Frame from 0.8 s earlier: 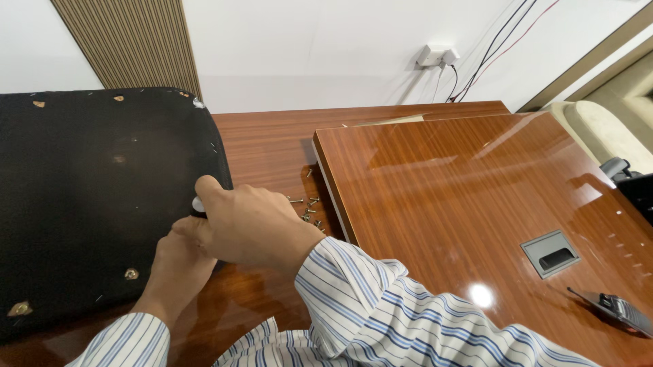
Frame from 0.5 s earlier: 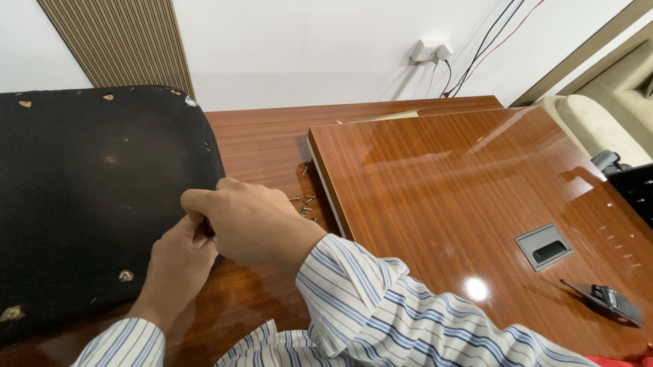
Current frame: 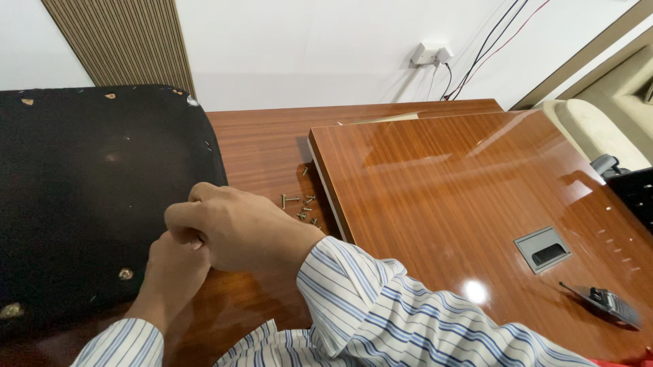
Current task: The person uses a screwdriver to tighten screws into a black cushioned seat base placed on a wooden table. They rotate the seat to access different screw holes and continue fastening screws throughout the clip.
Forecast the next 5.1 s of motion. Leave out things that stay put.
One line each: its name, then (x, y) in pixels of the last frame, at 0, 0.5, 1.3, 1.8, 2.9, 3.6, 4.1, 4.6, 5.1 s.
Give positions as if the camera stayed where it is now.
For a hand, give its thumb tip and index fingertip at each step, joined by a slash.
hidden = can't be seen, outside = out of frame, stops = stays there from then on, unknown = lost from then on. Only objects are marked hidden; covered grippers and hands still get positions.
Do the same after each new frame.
black screwdriver with white cap: hidden hidden hidden (195, 215) (188, 211) hidden hidden (191, 190) (193, 191)
left hand: (209, 239)/(209, 247) (212, 236)/(205, 234) (219, 234)/(211, 236) (214, 233)/(208, 228) (210, 235)/(201, 236) (212, 224)/(207, 237) (213, 234)/(206, 244) (210, 230)/(206, 232) (212, 228)/(206, 224)
right hand: (187, 237)/(178, 233) (183, 223)/(179, 209) (178, 217)/(176, 202) (173, 222)/(184, 184) (179, 228)/(187, 207) (182, 220)/(187, 195) (170, 216)/(194, 218) (173, 216)/(203, 216) (165, 208)/(198, 203)

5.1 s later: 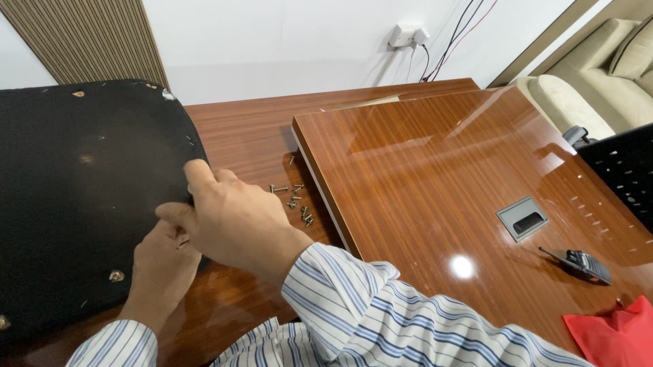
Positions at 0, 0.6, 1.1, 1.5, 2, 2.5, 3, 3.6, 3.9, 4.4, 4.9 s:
black screwdriver with white cap: (190, 192) (201, 188) (199, 189) hidden hidden hidden (179, 196) (176, 197) (174, 197) (167, 200) (160, 202)
left hand: (210, 228)/(203, 224) (208, 233)/(205, 242) (203, 237)/(203, 240) (205, 240)/(205, 242) (204, 241)/(202, 261) (207, 239)/(204, 256) (205, 238)/(200, 253) (202, 240)/(200, 256) (207, 241)/(197, 246) (207, 245)/(199, 255) (197, 234)/(186, 245)
right hand: (167, 211)/(198, 203) (161, 222)/(176, 201) (178, 235)/(174, 202) (190, 243)/(189, 225) (173, 226)/(192, 216) (199, 240)/(176, 226) (159, 218)/(193, 209) (181, 234)/(182, 221) (146, 241)/(148, 213) (166, 243)/(149, 209) (159, 226)/(163, 195)

